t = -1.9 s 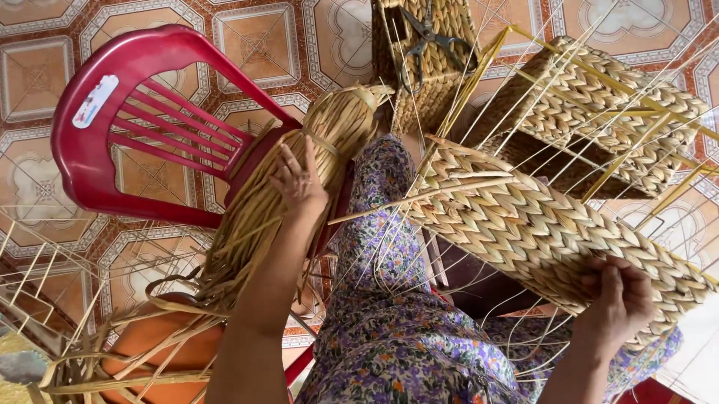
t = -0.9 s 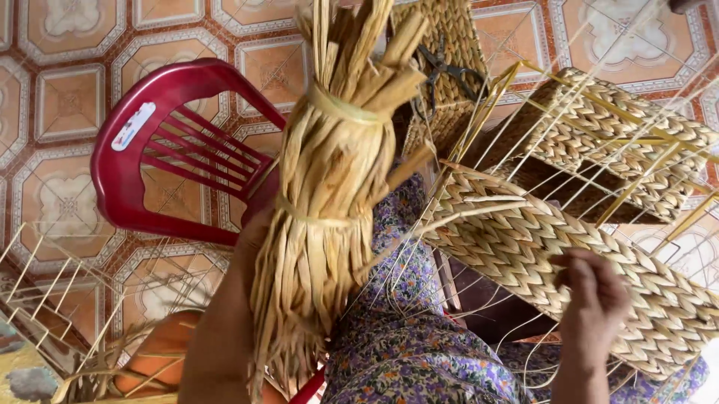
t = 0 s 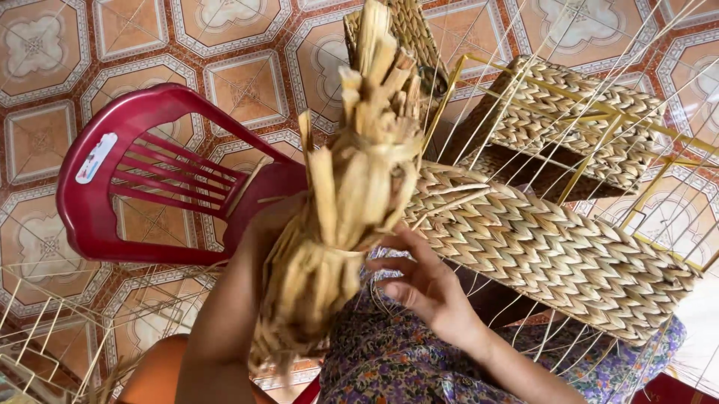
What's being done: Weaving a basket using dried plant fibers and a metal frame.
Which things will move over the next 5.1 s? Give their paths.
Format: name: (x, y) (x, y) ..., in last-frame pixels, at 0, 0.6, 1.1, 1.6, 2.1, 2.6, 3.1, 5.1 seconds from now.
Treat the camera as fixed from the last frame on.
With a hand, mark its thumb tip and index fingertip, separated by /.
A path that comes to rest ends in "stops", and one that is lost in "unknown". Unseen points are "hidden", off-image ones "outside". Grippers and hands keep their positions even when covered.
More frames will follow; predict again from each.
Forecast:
bundle of dried plant fibers: (337, 219) (358, 221) (355, 216) (360, 221) (360, 230) (363, 234) (369, 233) (293, 217)
single long dried fiber strand: (382, 148) (403, 152) (397, 145) (402, 158) (407, 176) (396, 187) hidden hidden
left hand: (325, 210)/(339, 182) (353, 255)/(342, 174) (329, 226)/(335, 180) (343, 235)/(345, 182) (342, 249)/(351, 196) (345, 249)/(353, 200) (364, 262)/(360, 192) (288, 189)/(257, 170)
right hand: (390, 285)/(397, 221) (411, 254)/(404, 231) (431, 161)/(429, 150) (432, 160)/(438, 159) (447, 182)/(443, 176) (408, 191)/(414, 185) (411, 210)/(429, 206) unknown

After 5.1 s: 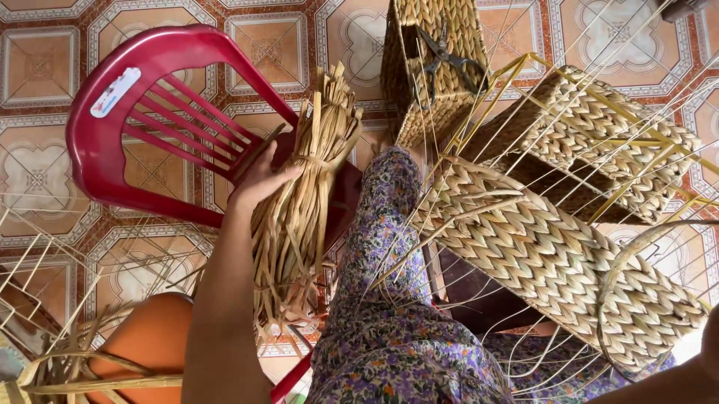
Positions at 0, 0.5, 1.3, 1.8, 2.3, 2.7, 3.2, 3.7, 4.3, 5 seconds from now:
bundle of dried plant fibers: (301, 196) (294, 199) (383, 187) (382, 172) (346, 176) (358, 189) (347, 192) (296, 198) (307, 189) (299, 203)
single long dried fiber strand: hidden hidden (600, 294) (442, 267) (464, 250) (479, 242) (472, 201) (453, 198) (555, 267) (541, 291)
left hand: (301, 168)/(270, 142) (293, 197)/(276, 186) (334, 193)/(351, 176) (360, 230)/(342, 139) (297, 175)/(323, 155) (322, 185)/(343, 178) (307, 193)/(335, 172) (279, 186)/(265, 173) (304, 209)/(273, 158) (288, 173)/(273, 144)

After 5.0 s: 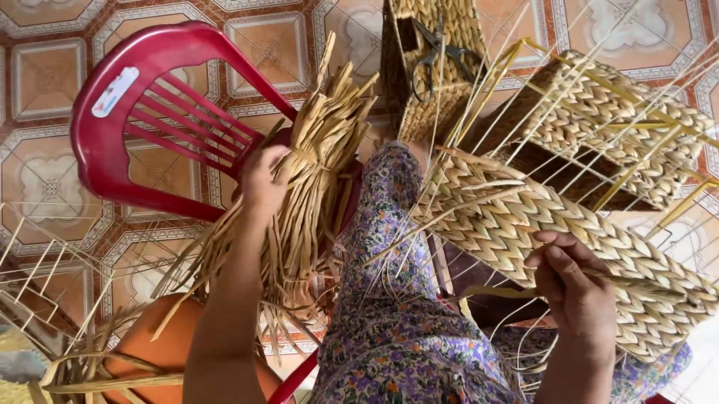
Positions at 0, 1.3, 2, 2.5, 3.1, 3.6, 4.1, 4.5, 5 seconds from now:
bundle of dried plant fibers: (306, 202) (438, 201) stops
partly woven basket on metal frame: (575, 224) (601, 220) (601, 221) (604, 223) (597, 219) (597, 220) (599, 221) (646, 234) (637, 244)
single long dried fiber strand: (550, 286) (624, 336) (612, 331) (609, 331) (609, 328) (602, 326) (607, 324) (601, 325) (617, 341)
left hand: (295, 173)/(279, 145) (324, 162)/(323, 151) (327, 155)/(316, 151) (326, 160)/(313, 156) (306, 157)/(306, 154) (222, 119)/(232, 122) (401, 144)/(406, 120) (454, 160)/(452, 180) (449, 169)/(449, 178)
right hand: (553, 248)/(541, 234) outside (689, 318)/(688, 307) (691, 319)/(688, 307) (686, 318)/(684, 306) (682, 317)/(676, 306) (683, 314)/(680, 303) (685, 323)/(683, 313) (668, 330)/(671, 325)

